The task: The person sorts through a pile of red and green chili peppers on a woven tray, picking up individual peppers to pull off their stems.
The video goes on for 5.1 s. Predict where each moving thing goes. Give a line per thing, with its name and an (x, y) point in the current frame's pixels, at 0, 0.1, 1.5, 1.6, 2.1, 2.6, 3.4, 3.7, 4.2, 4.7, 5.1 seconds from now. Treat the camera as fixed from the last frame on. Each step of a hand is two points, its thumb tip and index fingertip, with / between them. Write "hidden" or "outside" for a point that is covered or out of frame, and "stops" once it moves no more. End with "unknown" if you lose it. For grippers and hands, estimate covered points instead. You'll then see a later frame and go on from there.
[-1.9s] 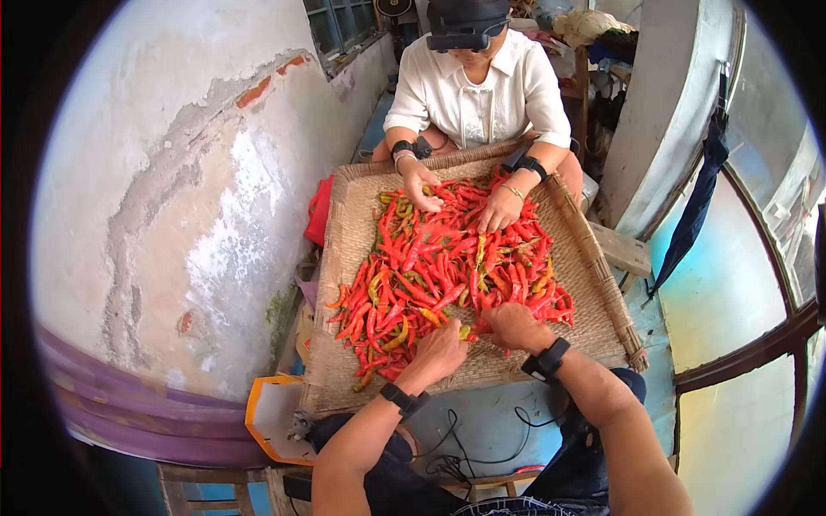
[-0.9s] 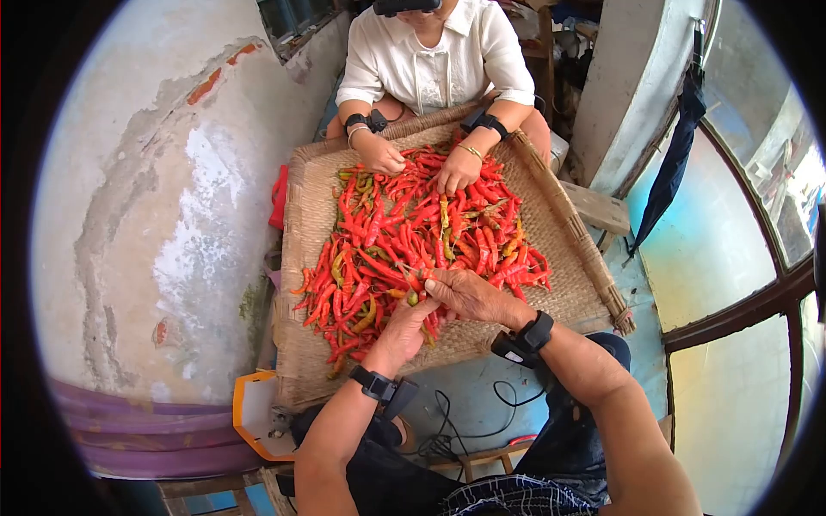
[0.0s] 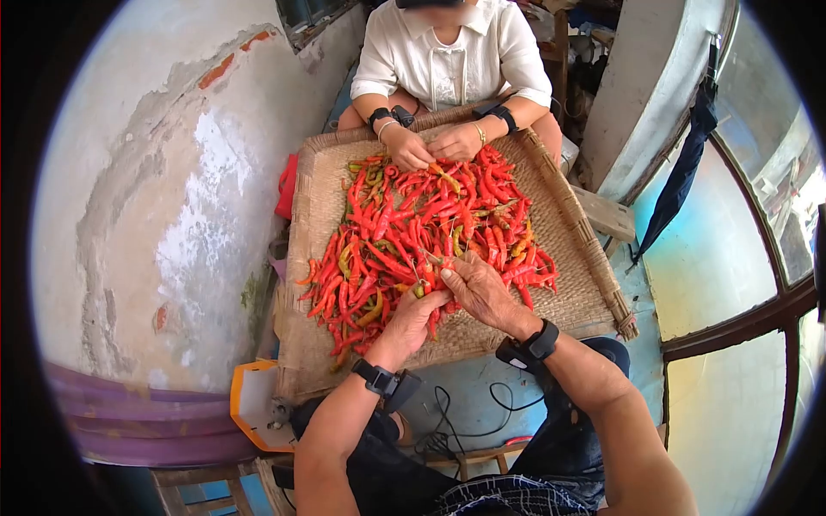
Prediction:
slender orange chili pepper: hidden hidden (475, 310) (475, 310) (458, 295) (442, 279) (451, 318) (445, 314) (459, 330) hidden hidden
left hand: (451, 290)/(450, 280) (454, 290)/(451, 280) (440, 294)/(439, 291) (434, 294)/(431, 291) (440, 294)/(435, 290) (443, 295)/(442, 296) (435, 287)/(437, 280) (433, 288)/(434, 287) (458, 303)/(459, 299) (442, 291)/(442, 289) (460, 309)/(460, 310)
right hand: (446, 272)/(445, 267) (444, 273)/(446, 272) (466, 287)/(462, 277) (472, 254)/(471, 245) (468, 300)/(469, 292) (458, 291)/(459, 282) (444, 302)/(445, 298) (459, 298)/(459, 297) (462, 296)/(444, 281) (474, 244)/(469, 239) (442, 288)/(447, 288)

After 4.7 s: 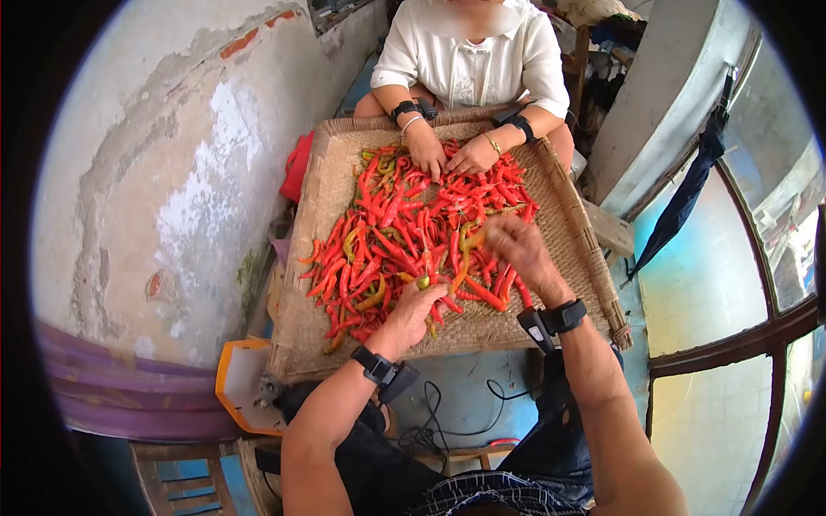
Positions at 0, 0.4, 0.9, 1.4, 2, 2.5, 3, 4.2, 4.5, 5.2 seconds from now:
long yellow-green chili pepper: (427, 303) (439, 303) (442, 307) (429, 299) (428, 307) (424, 305) (417, 296) (414, 291) (409, 288) (403, 293)
left hand: (448, 283)/(448, 281) (465, 302)/(464, 303) (464, 305)/(463, 298) (448, 290)/(446, 274) (436, 282)/(436, 274) (431, 275)/(428, 271) (420, 264)/(418, 264) (419, 260)/(417, 261) (410, 258)/(410, 257) (399, 252)/(400, 251)
right hand: (486, 239)/(480, 234) (450, 279)/(454, 280) (515, 208)/(511, 203) (457, 300)/(453, 288) (474, 293)/(475, 275) (486, 294)/(484, 289) (465, 276)/(463, 253) (443, 288)/(439, 267) (427, 309)/(419, 276) (451, 304)/(442, 294)

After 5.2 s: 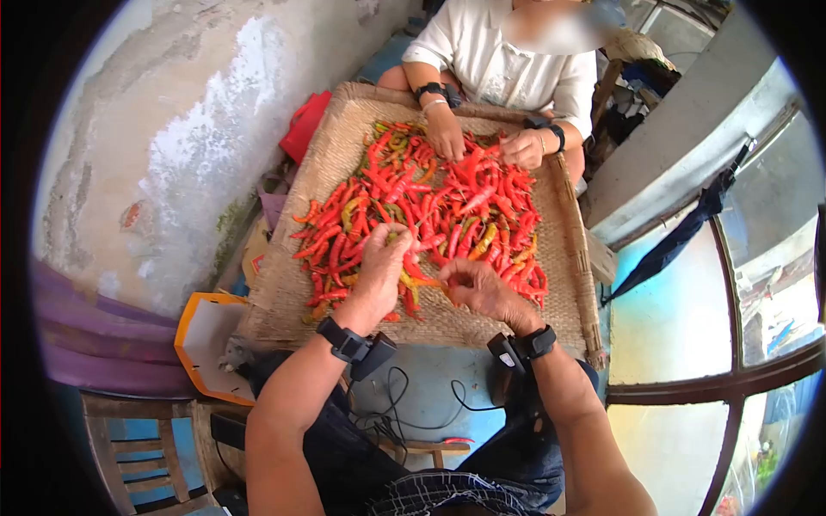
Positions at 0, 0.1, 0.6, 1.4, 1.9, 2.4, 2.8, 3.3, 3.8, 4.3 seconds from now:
long yellow-green chili pepper: (404, 275) (409, 277) (417, 299) (417, 295) (412, 280) (391, 258) (381, 254) (391, 268) (425, 300) (425, 296)
curved yellow-orange chili pepper: (425, 281) (442, 272) (459, 279) (441, 249) (446, 194) stops
red chili pepper: hidden hidden hidden hidden hidden hidden (411, 294) (452, 285) (452, 262) hidden
left hand: (410, 231)/(409, 231) (415, 230)/(412, 230) (452, 276)/(448, 266) (434, 256)/(432, 250) (416, 236)/(415, 239) (387, 209)/(388, 210) (373, 203)/(376, 205) (399, 222)/(397, 224) (443, 258)/(440, 249) (437, 258)/(431, 255)
right hand: (449, 295)/(442, 283) (461, 285)/(453, 270) (457, 272)/(454, 266) (439, 273)/(437, 275) (458, 271)/(465, 245) (478, 227)/(477, 215) (410, 310)/(405, 282) (463, 298)/(453, 277) (448, 281)/(448, 244) (463, 242)/(476, 215)

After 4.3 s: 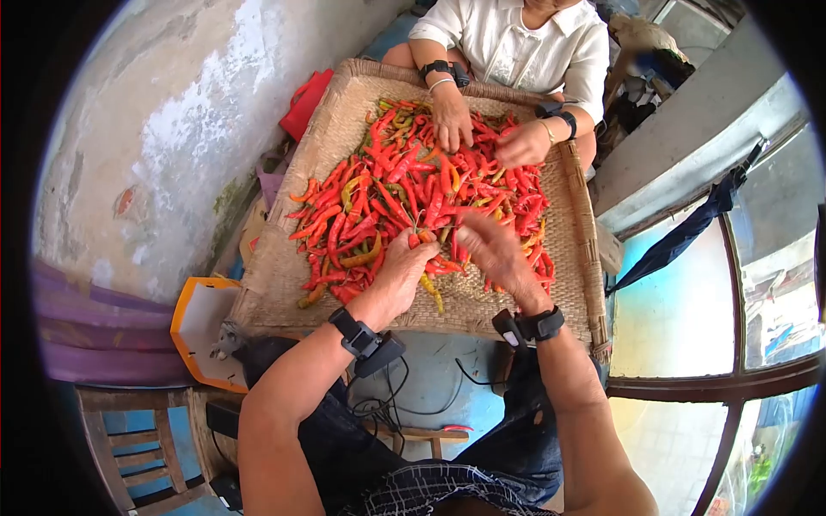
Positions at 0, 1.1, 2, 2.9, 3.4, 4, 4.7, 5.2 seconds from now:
long yellow-green chili pepper: (427, 283) (434, 287) (430, 257) (470, 176) stops
left hand: (441, 242)/(435, 239) (442, 241)/(439, 239) (428, 222)/(425, 216) (359, 227)/(334, 181) (387, 224)/(377, 192) (434, 254)/(437, 223) (437, 247)/(433, 231) (439, 237)/(439, 230)
right hand: (469, 226)/(483, 198) (441, 277)/(434, 253) (434, 273)/(433, 273) (457, 288)/(449, 267) (450, 283)/(449, 271) (446, 242)/(436, 252) (439, 246)/(440, 243) (436, 256)/(439, 239)

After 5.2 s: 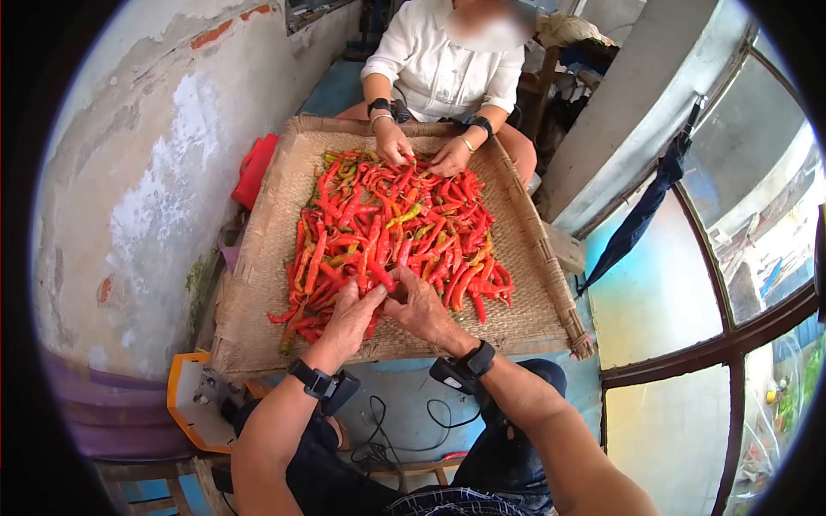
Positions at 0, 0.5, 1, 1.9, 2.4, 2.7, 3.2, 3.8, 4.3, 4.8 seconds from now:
long red chili pepper: hidden hidden hidden hidden hidden hidden hidden (389, 256) (377, 257) (366, 254)
left hand: (383, 284)/(383, 276) (352, 269)/(353, 270) (380, 290)/(382, 289) (346, 260)/(348, 258) (399, 315)/(390, 287) (325, 264)/(308, 246) (356, 272)/(345, 250) (383, 278)/(390, 271) (374, 271)/(387, 280) (364, 269)/(370, 278)
right hand: (385, 301)/(386, 285) (434, 250)/(424, 239) (407, 289)/(404, 287) (391, 302)/(394, 306) (394, 292)/(399, 307) (450, 240)/(442, 240) (388, 303)/(388, 288) (403, 265)/(392, 271) (417, 254)/(410, 264) (408, 286)/(414, 291)

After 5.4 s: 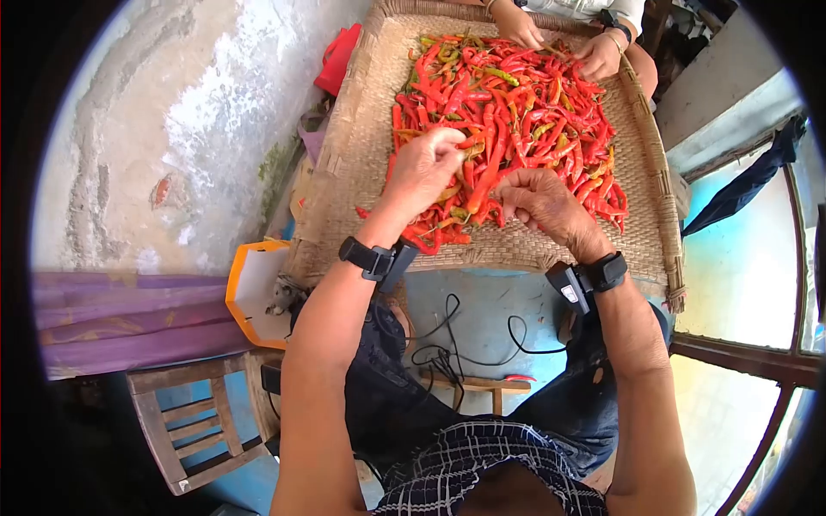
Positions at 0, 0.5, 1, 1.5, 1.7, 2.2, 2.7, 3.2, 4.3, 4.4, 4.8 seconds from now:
stubby yellow-green chili pepper: hidden hidden (455, 134) (493, 173) (487, 190) (551, 89) (551, 89) (551, 89) (551, 89) (551, 89) hidden
red and yellow chili pepper bunch: hidden hidden hidden hidden hidden hidden (439, 139) (450, 143) (477, 149) (477, 153) (450, 145)
left hand: (460, 154)/(460, 144) (451, 173)/(449, 153) (449, 150)/(438, 143) (480, 165)/(483, 167) (472, 152)/(474, 159) (450, 199)/(434, 172) (440, 151)/(434, 148) (444, 131)/(447, 125) (488, 164)/(482, 164) (493, 166)/(486, 169) (465, 140)/(459, 149)
right hand: (501, 193)/(500, 201) (499, 210)/(488, 190) (518, 181)/(533, 187) (508, 165)/(509, 146) (505, 199)/(508, 203) (475, 202)/(480, 190) (480, 172)/(482, 165) (509, 181)/(519, 167) (479, 182)/(480, 177) (478, 185)/(485, 186) (509, 171)/(513, 185)

